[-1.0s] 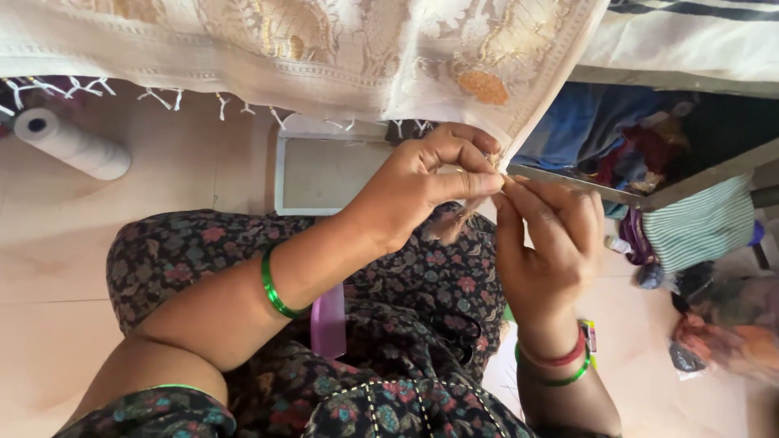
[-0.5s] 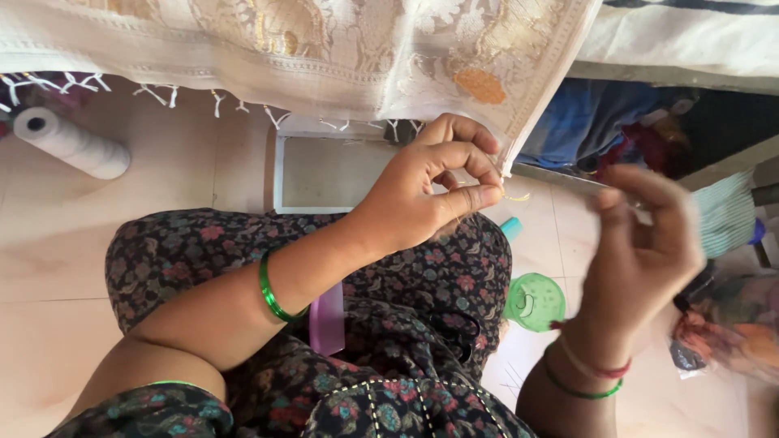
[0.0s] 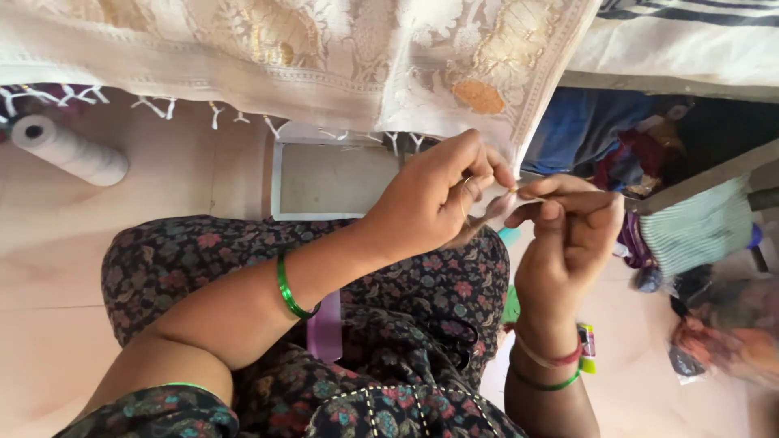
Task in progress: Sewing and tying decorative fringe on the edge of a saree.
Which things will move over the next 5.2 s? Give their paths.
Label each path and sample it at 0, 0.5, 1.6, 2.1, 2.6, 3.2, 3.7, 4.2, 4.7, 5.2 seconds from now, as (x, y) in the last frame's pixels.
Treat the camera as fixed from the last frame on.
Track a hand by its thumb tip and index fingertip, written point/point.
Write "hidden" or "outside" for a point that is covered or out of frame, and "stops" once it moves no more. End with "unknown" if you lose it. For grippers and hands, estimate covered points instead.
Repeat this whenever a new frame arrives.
large black-handled scissors: hidden hidden (440, 337) (479, 266) (484, 250) (532, 240) (543, 236) (558, 242) (538, 215) (588, 245)
beige tassel thread bundle with needle: (472, 226) (474, 218) (419, 214) (419, 208) (415, 207) (419, 185) (429, 192) (424, 196) (424, 203) (435, 188)
left hand: (480, 178)/(479, 172) (467, 160)/(457, 161) (446, 154)/(437, 159) (423, 162)/(415, 164) (421, 158)/(410, 162) (471, 122)/(465, 119) (451, 164)/(452, 158) (481, 129)/(487, 128) (463, 142)/(473, 134) (478, 129)/(478, 118)
right hand: (550, 198)/(560, 198) (523, 198)/(533, 211) (473, 370)/(472, 351) (493, 331)/(495, 327) (483, 311)/(497, 309) (529, 301)/(539, 296) (542, 300)/(552, 295) (551, 299)/(571, 294) (543, 276)/(585, 262) (574, 298)/(614, 290)

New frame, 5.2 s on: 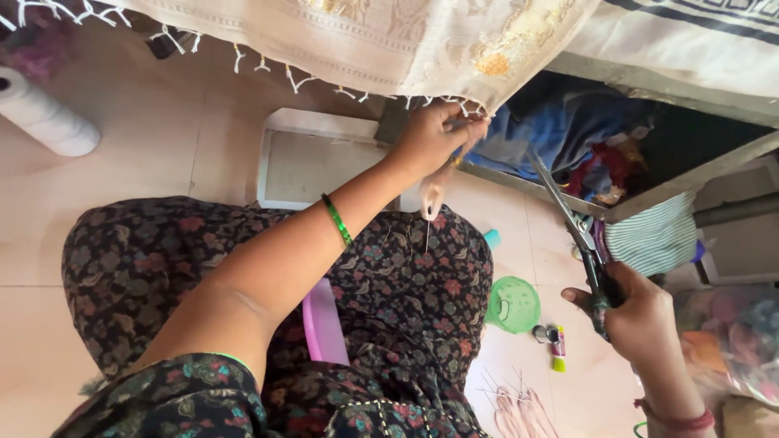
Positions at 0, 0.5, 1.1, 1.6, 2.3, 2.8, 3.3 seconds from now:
large black-handled scissors: (584, 241) (576, 231) (551, 218) (540, 193) (524, 218) (412, 318) (412, 318)
beige tassel thread bundle with needle: (437, 185) (434, 187) (432, 200) (434, 203) (425, 188) (415, 194) (415, 205)
left hand: (484, 130)/(482, 120) (486, 130)/(484, 124) (472, 146)/(482, 140) (469, 156)/(475, 160) (444, 138)/(453, 141) (417, 140)/(426, 144) (403, 221)/(402, 227)
right hand: (565, 293)/(600, 287) (559, 287)/(593, 277) (543, 277)/(581, 264) (549, 244)/(576, 221) (528, 269)/(552, 254) (455, 292)/(449, 288) (432, 208)/(437, 215)

